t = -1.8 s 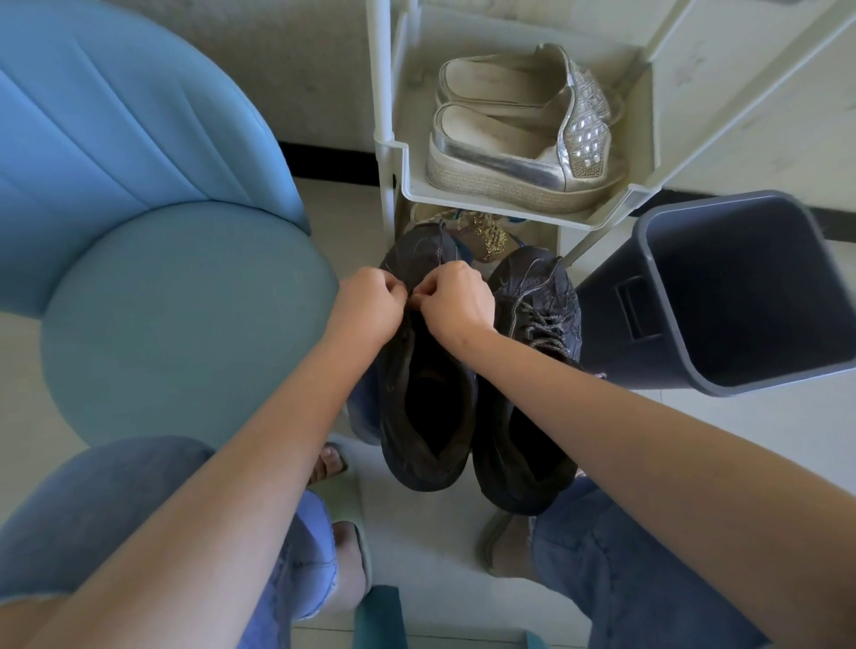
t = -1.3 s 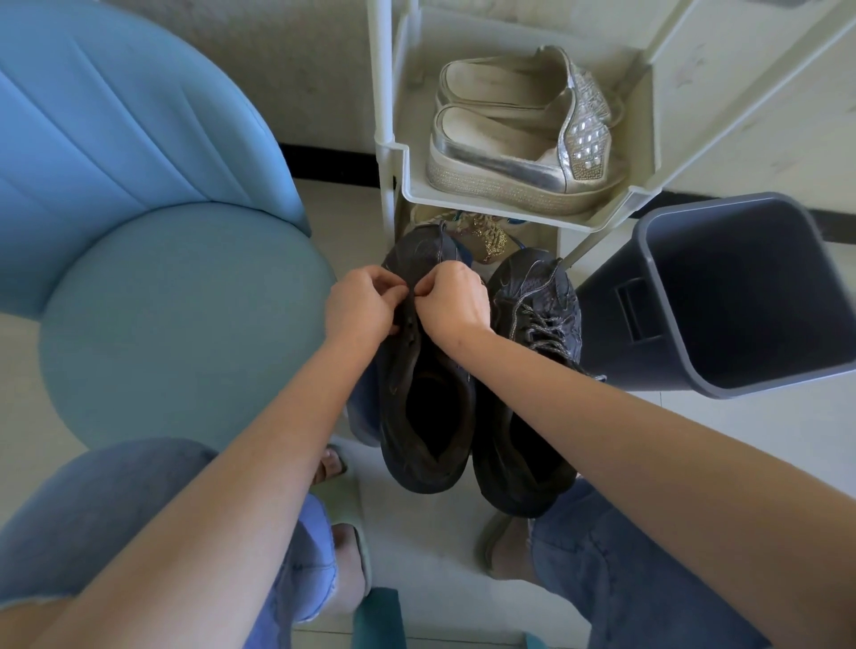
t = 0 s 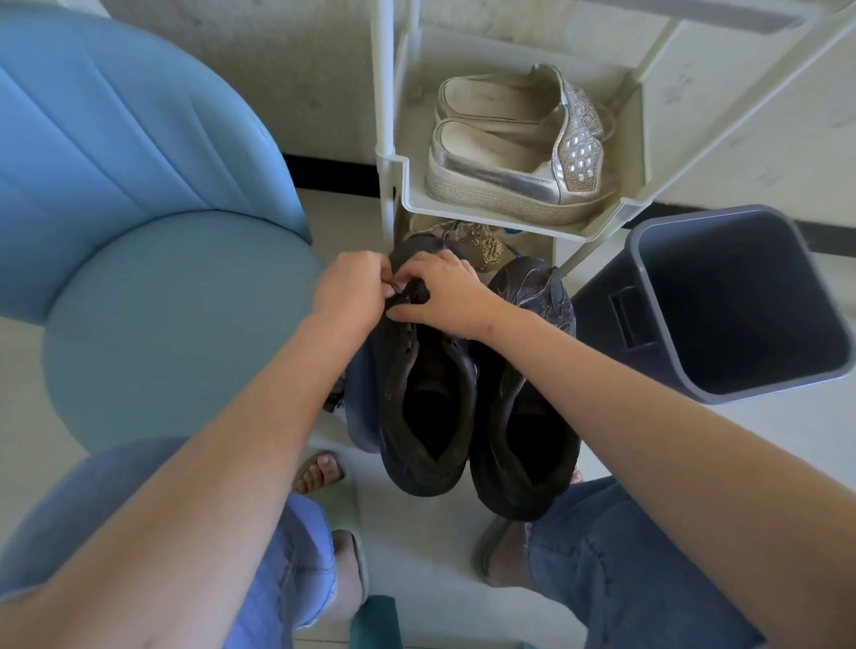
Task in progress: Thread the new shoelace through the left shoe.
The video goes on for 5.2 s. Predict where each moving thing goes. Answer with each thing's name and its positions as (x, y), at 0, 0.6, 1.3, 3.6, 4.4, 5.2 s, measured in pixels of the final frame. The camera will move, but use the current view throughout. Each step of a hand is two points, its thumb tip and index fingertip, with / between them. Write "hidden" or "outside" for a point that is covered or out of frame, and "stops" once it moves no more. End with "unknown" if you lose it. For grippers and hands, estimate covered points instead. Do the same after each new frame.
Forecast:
dark shoelace: (397, 288) (335, 227) (409, 294) (385, 291) (378, 283) (402, 291)
left hand: (388, 288)/(386, 280) (275, 200)/(301, 202) (405, 291)/(387, 299) (363, 289)/(368, 278) (353, 277)/(360, 285) (385, 282)/(387, 290)
right hand: (387, 309)/(390, 282) (394, 305)/(391, 280) (452, 258)/(421, 247) (440, 264)/(437, 256) (399, 311)/(389, 276) (440, 288)/(449, 288)

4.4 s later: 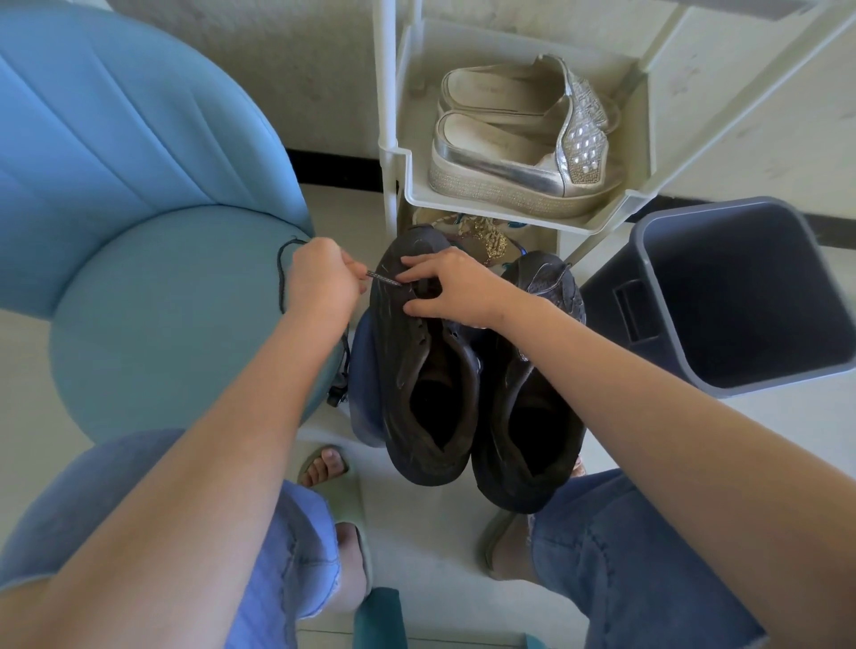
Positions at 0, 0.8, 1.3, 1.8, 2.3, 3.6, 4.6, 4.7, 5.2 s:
dark shoelace: (381, 277) (405, 285) (407, 285) (416, 283) (421, 280) (420, 234) (434, 265) (442, 291) (470, 318)
left hand: (356, 271)/(363, 279) (388, 276)/(390, 284) (382, 282)/(387, 281) (389, 276)/(392, 280) (398, 266)/(401, 272) (383, 148)/(411, 163) (400, 181)/(423, 192) (419, 188)/(442, 196) (451, 303)/(415, 281)
right hand: (402, 305)/(392, 271) (443, 282)/(453, 282) (449, 274)/(459, 271) (473, 277)/(466, 265) (480, 269)/(467, 267) (432, 216)/(422, 229) (459, 288)/(452, 313) (453, 256)/(442, 285) (529, 121)/(518, 151)

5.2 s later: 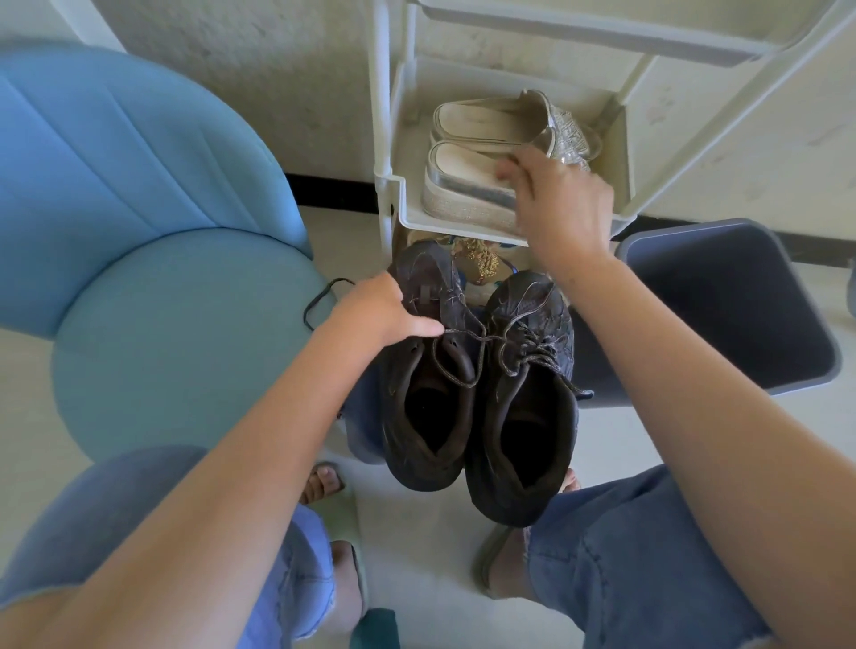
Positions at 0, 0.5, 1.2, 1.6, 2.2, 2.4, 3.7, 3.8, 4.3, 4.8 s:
dark shoelace: (461, 335) (442, 350) (442, 353) (440, 337) (437, 337) (429, 330) (389, 252) (392, 249) (384, 276) (436, 281)
left hand: (443, 321)/(408, 300) (399, 322)/(411, 318) (392, 320)/(402, 308) (360, 254)/(364, 259) (391, 279)/(375, 296) (400, 315)/(378, 319) (360, 135)/(372, 163) (364, 132)/(380, 158) (378, 190)/(349, 184) (432, 283)/(430, 293)
right hand: (513, 152)/(504, 178) (425, 302)/(426, 308) (412, 315)/(410, 309) (439, 286)/(410, 288) (435, 295)/(473, 310) (441, 299)/(447, 310) (420, 278)/(408, 259) (389, 310)/(394, 303) (390, 243)/(384, 252) (432, 335)/(462, 333)

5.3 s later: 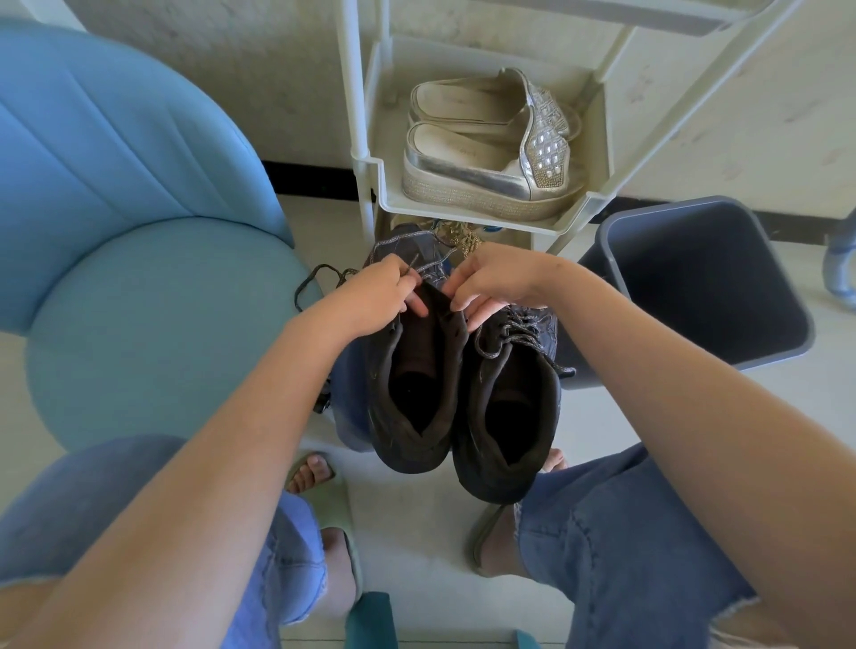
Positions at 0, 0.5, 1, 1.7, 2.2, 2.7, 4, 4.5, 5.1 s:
dark shoelace: (415, 269) (431, 298) (433, 300) (432, 271) (413, 283) (484, 233) (480, 286) (484, 266) (418, 289)
left hand: (421, 276)/(421, 280) (426, 294)/(427, 307) (421, 297)/(426, 313) (413, 266)/(419, 257) (358, 289)/(362, 276) (387, 296)/(388, 285) (391, 322)/(388, 290) (387, 316)/(390, 290) (389, 296)/(391, 296)
right hand: (454, 306)/(442, 298) (451, 306)/(442, 300) (452, 307)/(442, 301) (453, 259)/(456, 274) (440, 293)/(457, 310) (555, 114)/(566, 131) (500, 292)/(526, 288) (501, 256)/(538, 270) (444, 299)/(454, 300)

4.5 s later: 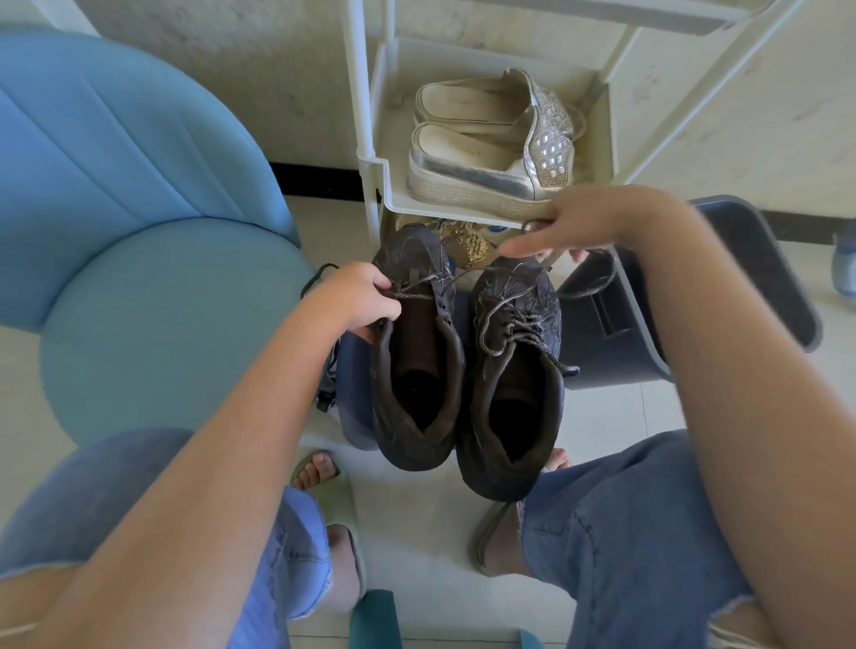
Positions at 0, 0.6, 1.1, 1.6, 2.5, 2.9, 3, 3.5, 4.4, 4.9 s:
dark shoelace: (488, 265) (422, 288) (411, 274) (445, 235) (435, 183) (460, 227) (446, 269) (422, 246) (440, 283) (427, 275)
left hand: (391, 314)/(394, 289) (394, 295)/(395, 295) (390, 209)/(410, 218) (398, 272)/(414, 285) (452, 194)/(468, 222) (454, 246)/(462, 268) (429, 256)/(437, 256) (440, 292)/(435, 287) (433, 294)/(432, 279) (410, 277)/(419, 280)
right hand: (505, 255)/(541, 269) (448, 298)/(458, 299) (440, 199)/(450, 251) (467, 130)/(457, 150) (471, 183)/(428, 183) (490, 109)/(454, 132) (472, 131)/(451, 169) (435, 251)/(441, 257) (449, 268)/(447, 277) (430, 271)/(416, 269)

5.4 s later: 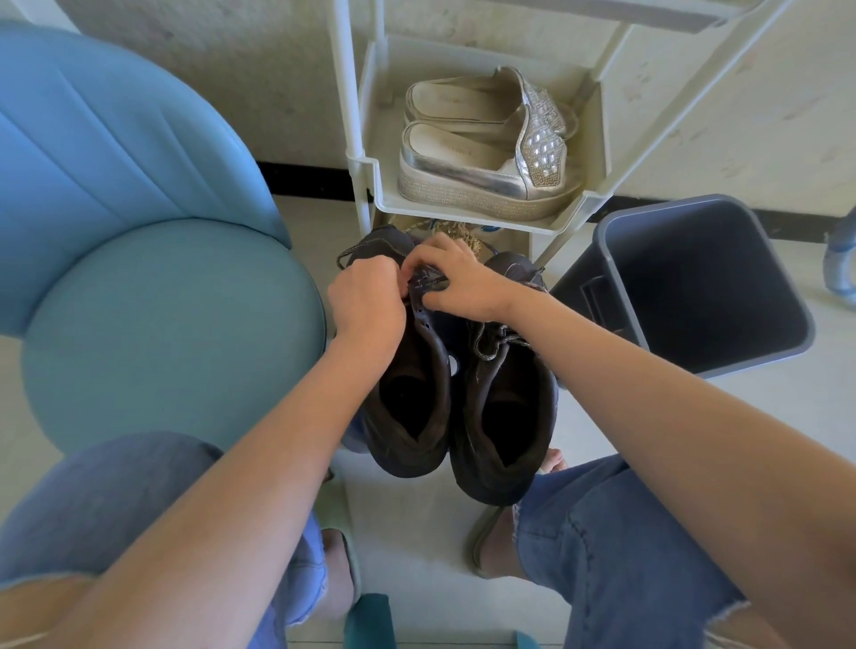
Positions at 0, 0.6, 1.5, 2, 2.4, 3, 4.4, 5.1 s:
dark shoelace: (416, 281) (382, 263) (361, 221) (394, 236) (392, 241) (387, 266) (398, 276) (363, 265)
left hand: (389, 274)/(397, 277) (351, 255)/(360, 254) (398, 333)/(381, 327) unknown
right hand: (421, 298)/(402, 277) (400, 291)/(397, 282) (321, 153)/(326, 161) (370, 149)/(367, 165) (394, 199)/(387, 210) (382, 262)/(392, 270) (408, 300)/(402, 281) (381, 236)/(396, 239)

